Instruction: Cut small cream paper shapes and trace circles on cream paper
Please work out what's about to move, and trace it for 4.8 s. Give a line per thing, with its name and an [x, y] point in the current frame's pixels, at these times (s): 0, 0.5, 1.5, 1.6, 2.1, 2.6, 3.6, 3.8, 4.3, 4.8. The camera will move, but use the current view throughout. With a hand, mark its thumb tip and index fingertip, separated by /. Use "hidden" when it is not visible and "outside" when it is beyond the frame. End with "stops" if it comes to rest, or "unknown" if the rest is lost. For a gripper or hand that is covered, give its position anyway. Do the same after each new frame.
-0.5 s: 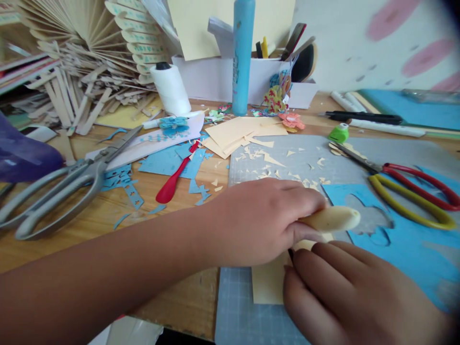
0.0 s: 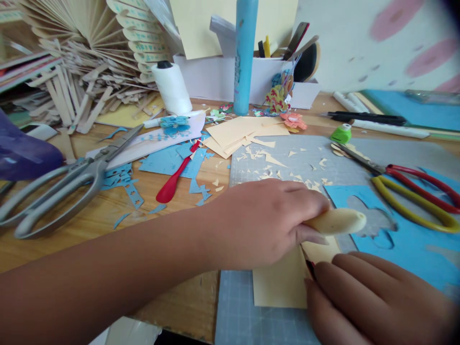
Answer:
cream cylindrical tube: [334, 222] [322, 221] [332, 213] [331, 213] [340, 216] [337, 217] [335, 216] [335, 216] [335, 215] [348, 215]
red and black pencil: [311, 268] outside [451, 203] [444, 203] outside [433, 247] [367, 175] [350, 178] [357, 174] hidden
left hand: [323, 231]/[322, 234] [319, 229]/[313, 227] [338, 232]/[322, 213] [337, 231]/[321, 213] [345, 232]/[325, 221] [333, 228]/[330, 220] [329, 228]/[323, 222] [330, 229]/[325, 222] [334, 230]/[331, 222] [335, 235]/[332, 220]
right hand: [321, 289]/[312, 318] [395, 207]/[383, 219] [382, 185]/[358, 191] [379, 187]/[355, 191] [366, 195]/[365, 210] [349, 247]/[356, 254] [324, 214]/[344, 217] [324, 218]/[355, 224] [327, 213]/[357, 218] outside

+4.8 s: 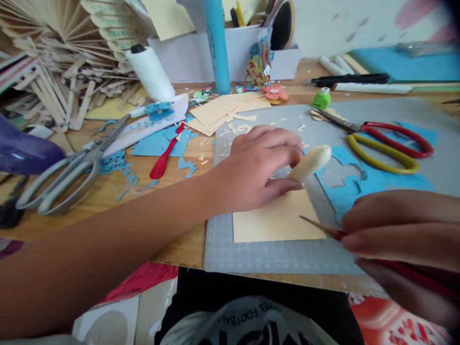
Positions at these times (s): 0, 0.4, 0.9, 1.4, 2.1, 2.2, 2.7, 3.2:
cream cylindrical tube: [308, 166] [309, 165] [308, 166] [308, 166] [303, 168] [301, 160] [231, 161] [232, 177]
red and black pencil: [399, 269] [318, 271] [294, 256] [305, 263] [326, 200] [413, 161] [283, 239] [326, 211]
cream paper sheet with traced circles: [275, 210] [275, 210] [275, 210] [275, 210] [275, 210] [275, 210] [260, 213] [264, 193]
left hand: [299, 185]/[297, 174] [300, 185]/[291, 176] [295, 182]/[287, 181] [296, 184]/[292, 177] [294, 184]/[287, 182] [292, 176]/[289, 174] [231, 176]/[235, 179] [232, 184]/[237, 180]
right hand: [358, 256]/[334, 251] [312, 231]/[287, 232] [296, 218]/[272, 211] [303, 226]/[284, 226] [339, 209]/[323, 221] [368, 181]/[338, 190] [285, 239]/[275, 246] [292, 211]/[294, 214]

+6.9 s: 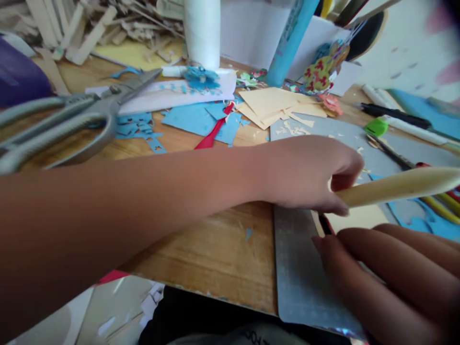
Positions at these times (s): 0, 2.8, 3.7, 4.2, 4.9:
cream cylindrical tube: [392, 188] [364, 128] [393, 189] [391, 188] [386, 190]
red and black pencil: hidden [459, 157] [453, 180] [434, 193] [434, 153]
left hand: [337, 210]/[331, 202] [346, 161]/[377, 115] [392, 198]/[399, 194] [384, 201]/[411, 192] [386, 201]/[383, 189]

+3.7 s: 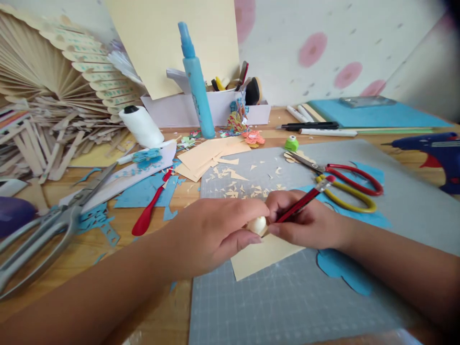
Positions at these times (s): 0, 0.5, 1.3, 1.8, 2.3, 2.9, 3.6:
cream cylindrical tube: [257, 225] [255, 225] [263, 223] [267, 223] [268, 223] [268, 225] [275, 222]
red and black pencil: [300, 203] [298, 213] [282, 188] [232, 187] [332, 331] [286, 333] [294, 332]
left hand: [256, 233]/[260, 228] [253, 236]/[263, 226] [257, 234]/[267, 220] [260, 235]/[274, 217] [257, 235]/[274, 215] [258, 235]/[276, 218] [262, 235]/[283, 204]
right hand: [267, 231]/[276, 225] [262, 235]/[269, 239] [254, 222]/[260, 223] [248, 223]/[245, 225] [284, 275]/[298, 299] [258, 268]/[261, 286] [265, 282]/[265, 306]

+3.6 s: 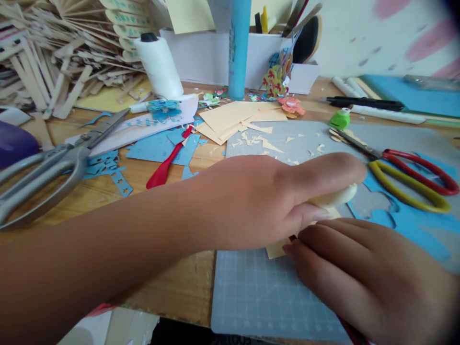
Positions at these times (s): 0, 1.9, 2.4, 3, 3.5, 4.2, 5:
cream cylindrical tube: [335, 197] [335, 189] [342, 193] [336, 187] [342, 188] [334, 183] [341, 185]
red and black pencil: [349, 328] hidden [393, 167] [358, 141] [403, 155] outside [426, 311]
left hand: [315, 210]/[349, 177] [335, 206]/[362, 181] [337, 206]/[352, 192] [336, 202]/[338, 184] [339, 202]/[345, 180] [326, 196]/[333, 186] [335, 200]/[342, 180]

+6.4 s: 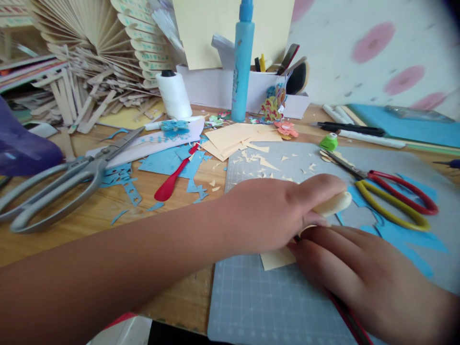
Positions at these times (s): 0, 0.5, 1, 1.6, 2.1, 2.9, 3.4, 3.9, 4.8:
cream cylindrical tube: [332, 204] [332, 204] [332, 204] [334, 204] [335, 204] [303, 186] [316, 195] [329, 198] [330, 202]
red and black pencil: [343, 310] [342, 311] [356, 312] [367, 294] [352, 309] [412, 200] [386, 183] [380, 186] [374, 187]
left hand: [324, 210]/[333, 200] [322, 216]/[327, 201] [322, 211]/[328, 201] [319, 215]/[325, 203] [318, 212]/[325, 201] [299, 197]/[303, 180] [313, 206]/[320, 185] [323, 211]/[347, 187] [320, 208]/[331, 196]
right hand: [317, 252]/[299, 269] [314, 251]/[296, 263] [326, 245]/[308, 278] [332, 238]/[330, 271] [326, 260]/[305, 271] [344, 207]/[355, 216] [342, 199]/[355, 205] [342, 195]/[351, 204] [330, 205]/[332, 210]

